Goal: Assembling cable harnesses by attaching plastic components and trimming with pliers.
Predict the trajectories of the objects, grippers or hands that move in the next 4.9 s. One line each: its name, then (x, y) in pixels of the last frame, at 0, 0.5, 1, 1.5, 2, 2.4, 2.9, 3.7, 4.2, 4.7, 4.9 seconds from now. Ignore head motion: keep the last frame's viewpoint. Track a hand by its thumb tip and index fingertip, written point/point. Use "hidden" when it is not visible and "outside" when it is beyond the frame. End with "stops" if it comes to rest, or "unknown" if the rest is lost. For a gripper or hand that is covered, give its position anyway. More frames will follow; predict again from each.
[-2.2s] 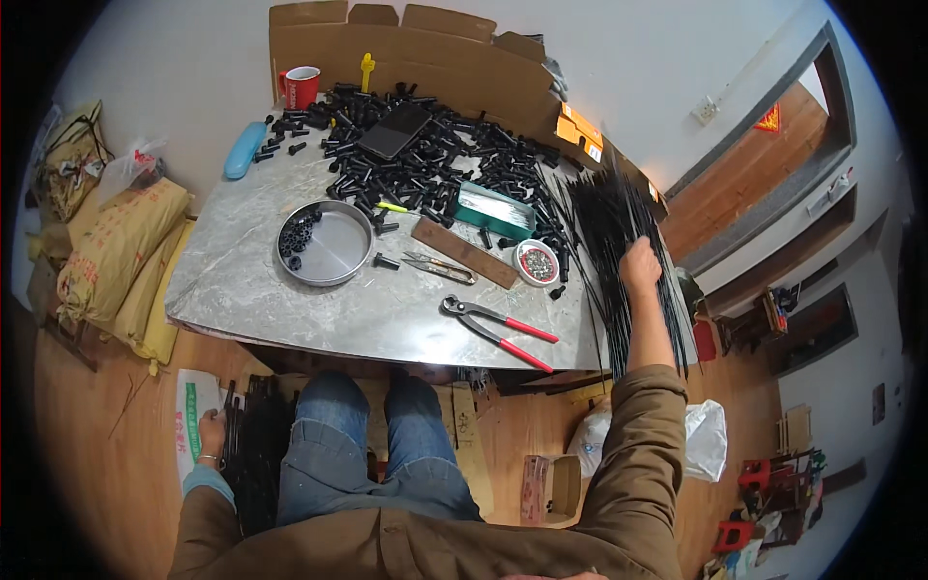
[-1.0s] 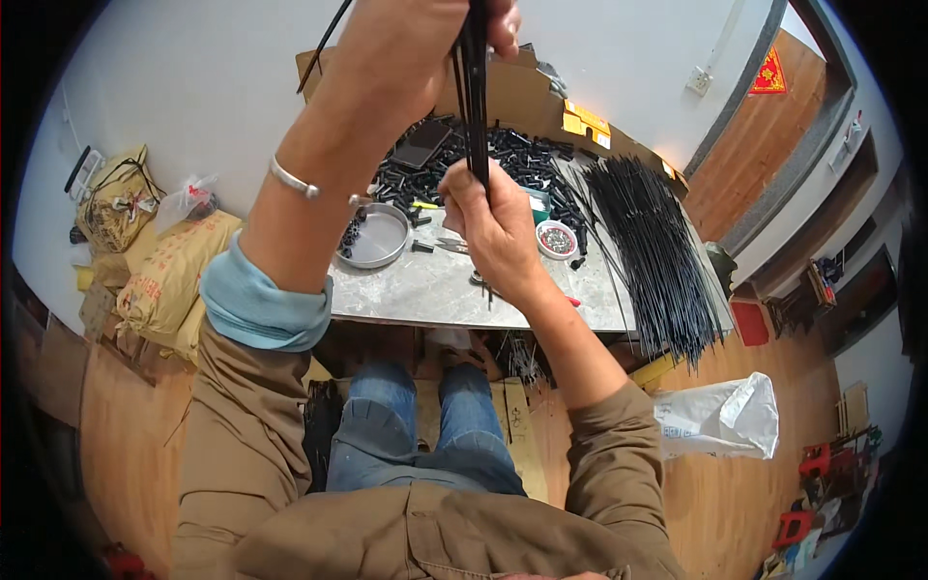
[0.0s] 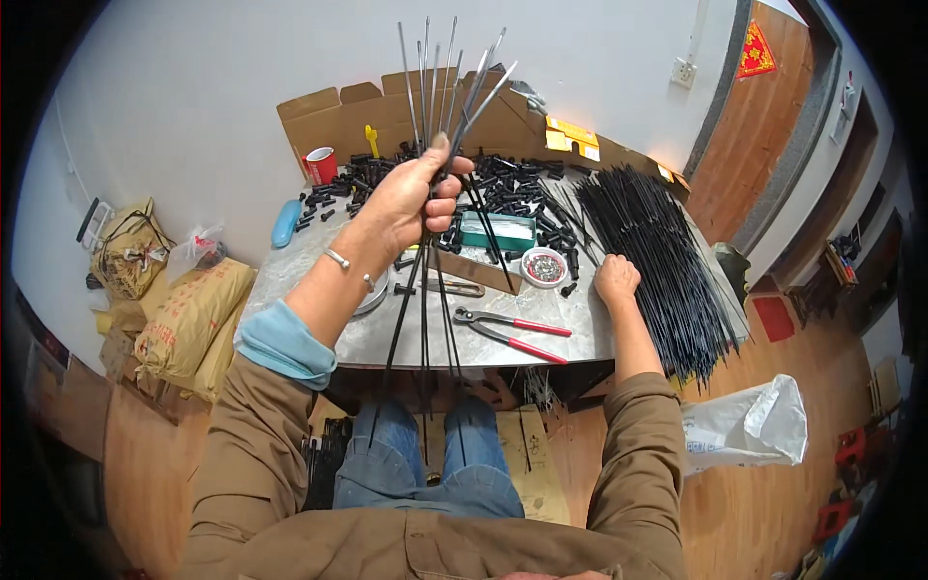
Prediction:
bundle of thin black rods: (435, 217) (477, 224) (451, 198) (405, 209) (420, 218) (438, 217) (455, 212) (473, 214) (457, 208) (455, 212) (461, 215)
single thin black rod: (594, 258) (535, 214) hidden hidden hidden hidden hidden hidden hidden hidden hidden
single thin black rod: hidden hidden hidden hidden hidden hidden hidden (497, 217) (507, 212) (554, 196) (487, 200)
left hand: (446, 145)/(463, 167) (485, 176)/(499, 184) (429, 139)/(463, 141) (413, 178)/(430, 190) (418, 159)/(434, 170) (444, 162)/(449, 172) (453, 166)/(462, 175) (486, 182)/(496, 200) (469, 176)/(472, 180) (469, 166)/(479, 179) (470, 170)/(481, 182)
right hand: (604, 264)/(610, 266) (538, 207)/(537, 219) (449, 273)/(446, 279) (410, 270)/(413, 287) (411, 274)/(401, 278) (444, 258)/(441, 251) (472, 240)/(470, 237) (494, 214)/(488, 223) (506, 229)/(499, 245) (546, 180)/(554, 186) (485, 202)/(493, 203)

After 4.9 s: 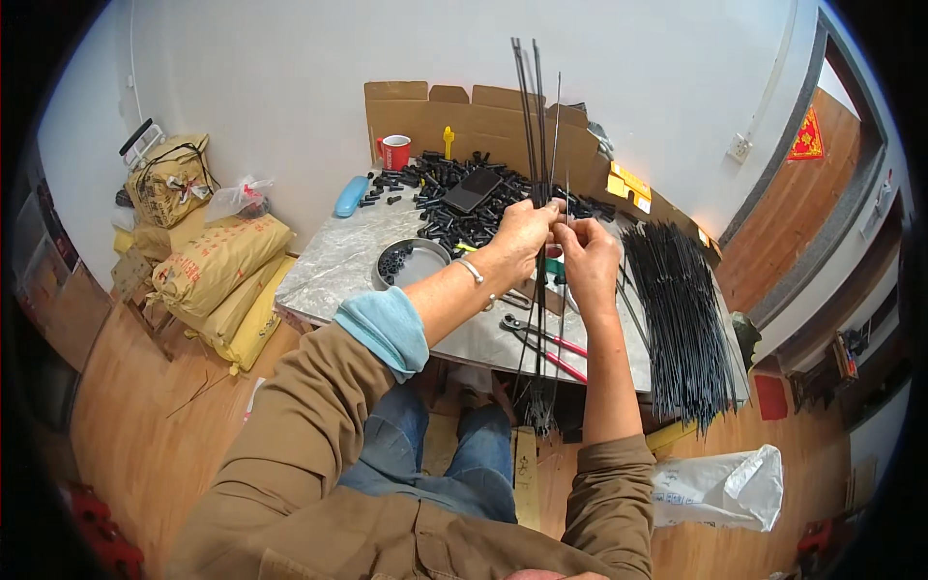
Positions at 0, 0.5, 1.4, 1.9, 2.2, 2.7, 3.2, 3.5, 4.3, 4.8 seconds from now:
bundle of thin black rods: (541, 232) (541, 237) (534, 255) (491, 286) (505, 306) (523, 304) (507, 319) (509, 309) stops
short thin metal wire: hidden hidden hidden hidden hidden hidden hidden hidden (569, 234) (551, 283)
left hand: (559, 195)/(565, 208) (550, 184)/(556, 204) (529, 285)/(546, 287) (489, 332)/(505, 334) (496, 352)/(509, 353) (508, 357)/(495, 323) (494, 351)/(510, 285) (532, 293)/(546, 290) stops
right hand: (565, 226)/(569, 229) (549, 246)/(554, 244) (564, 324)/(579, 278) (490, 321)/(484, 303) (556, 278)/(551, 250) (540, 261)/(525, 257) (507, 314)/(497, 311) (505, 334)/(500, 323) (573, 233)/(577, 234) (574, 305)/(566, 287)

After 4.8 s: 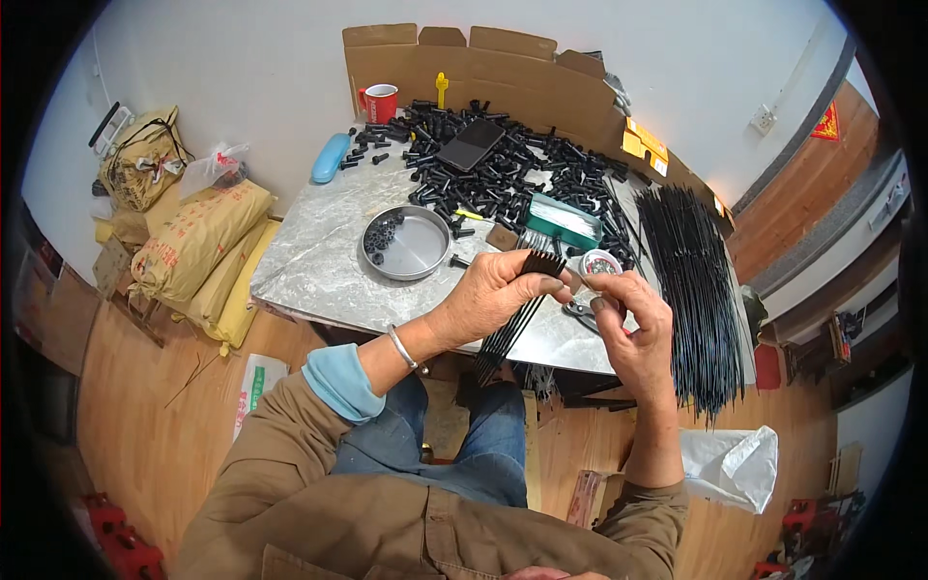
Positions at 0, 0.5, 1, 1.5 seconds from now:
left hand: (554, 285)/(567, 282) (551, 286)/(566, 282) (559, 295)/(573, 295) (563, 301)/(576, 302)
right hand: (600, 304)/(593, 283) (602, 306)/(590, 281) (619, 296)/(614, 285) (609, 299)/(610, 291)

